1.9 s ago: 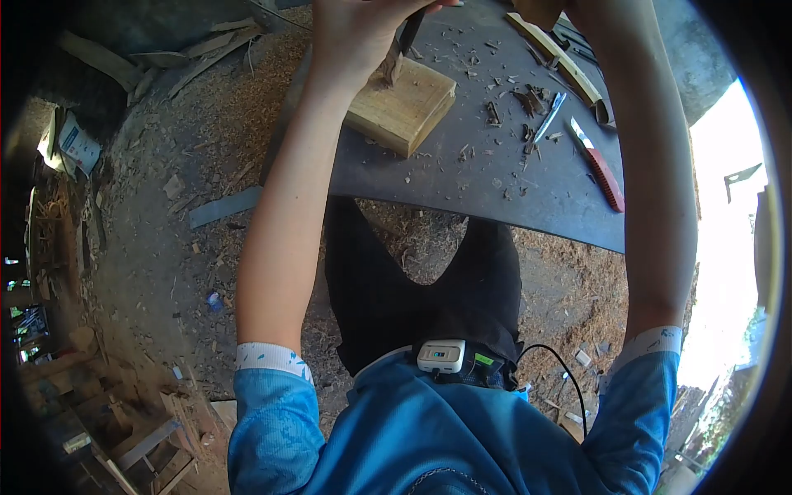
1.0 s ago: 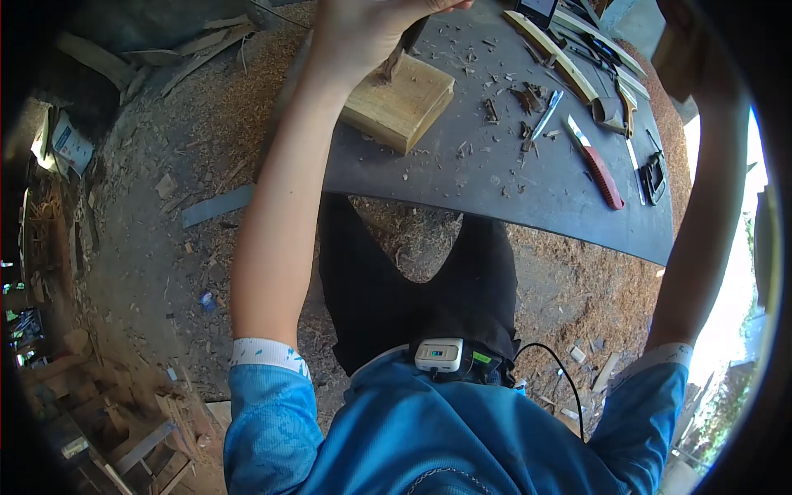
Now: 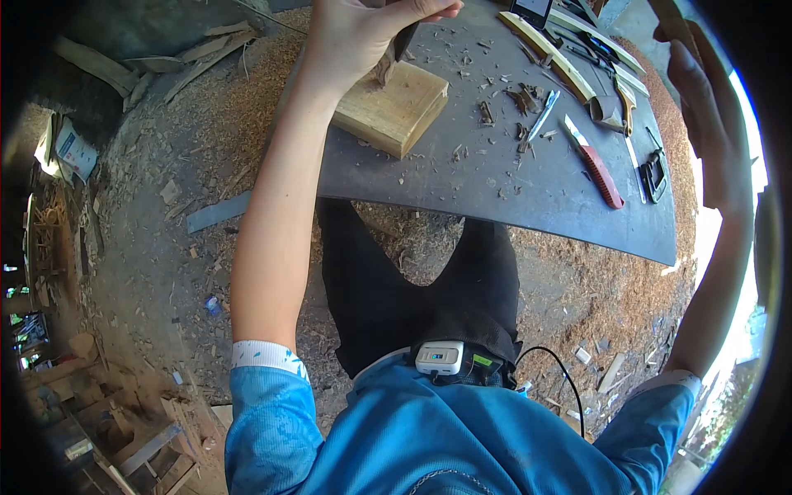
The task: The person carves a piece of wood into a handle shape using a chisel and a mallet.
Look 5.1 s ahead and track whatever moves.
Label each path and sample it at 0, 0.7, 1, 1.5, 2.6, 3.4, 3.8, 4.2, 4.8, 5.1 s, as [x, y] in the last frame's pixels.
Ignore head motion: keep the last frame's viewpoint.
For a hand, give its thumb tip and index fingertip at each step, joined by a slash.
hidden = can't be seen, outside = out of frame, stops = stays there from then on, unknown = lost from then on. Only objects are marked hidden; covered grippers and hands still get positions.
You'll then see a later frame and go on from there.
wooden-handled chisel: [405, 38] [403, 40] [405, 39] [403, 41] outside outside outside hidden hidden hidden
pale wooden bar mallet: [681, 40] [678, 38] [696, 61] [693, 41] outside outside outside hidden hidden hidden
brown carved wood piece: [384, 67] [385, 66] [386, 66] [385, 64] outside outside outside outside outside outside
left hand: outside outside outside outside [443, 26]/[400, 8] outside/[384, 7] outside outside unknown

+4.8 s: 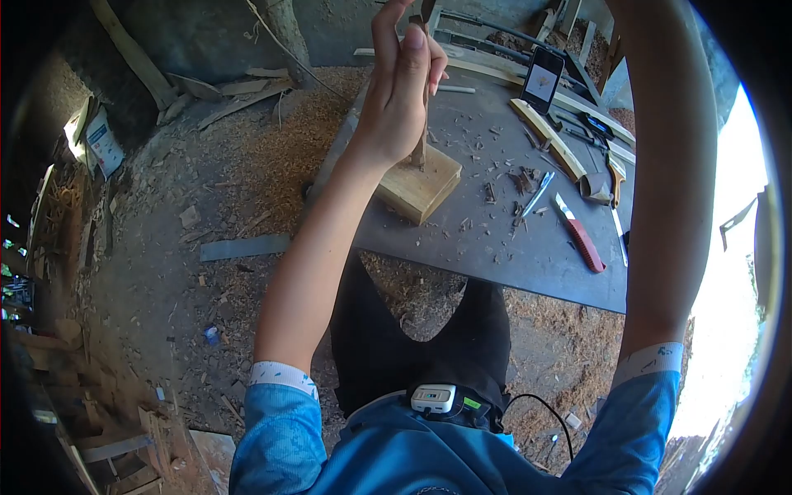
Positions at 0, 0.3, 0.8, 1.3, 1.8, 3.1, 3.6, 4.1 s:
brown carved wood piece: [424, 99] [426, 99] [428, 99] [431, 117] [430, 123] hidden hidden [439, 115]
left hand: [410, 32]/outside [414, 30]/outside outside outside/[464, 3] outside/[466, 4] unknown

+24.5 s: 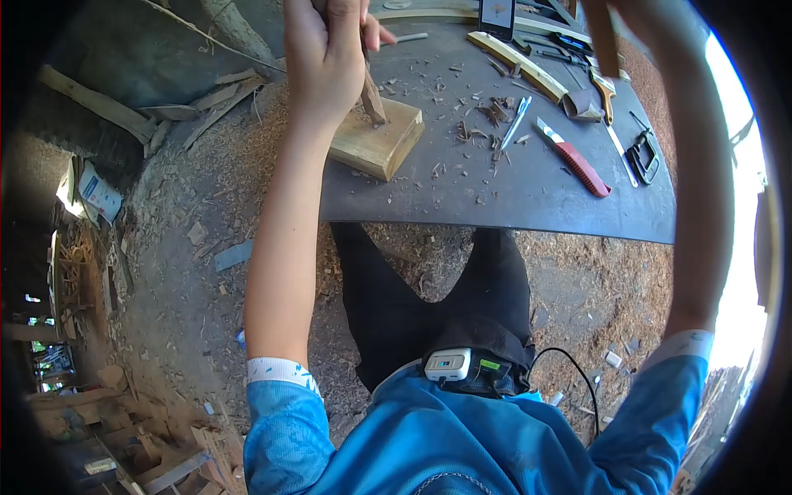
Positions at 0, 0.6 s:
pale wooden bar mallet: [601, 35] [466, 74]
right hand: outside [421, 8]/outside

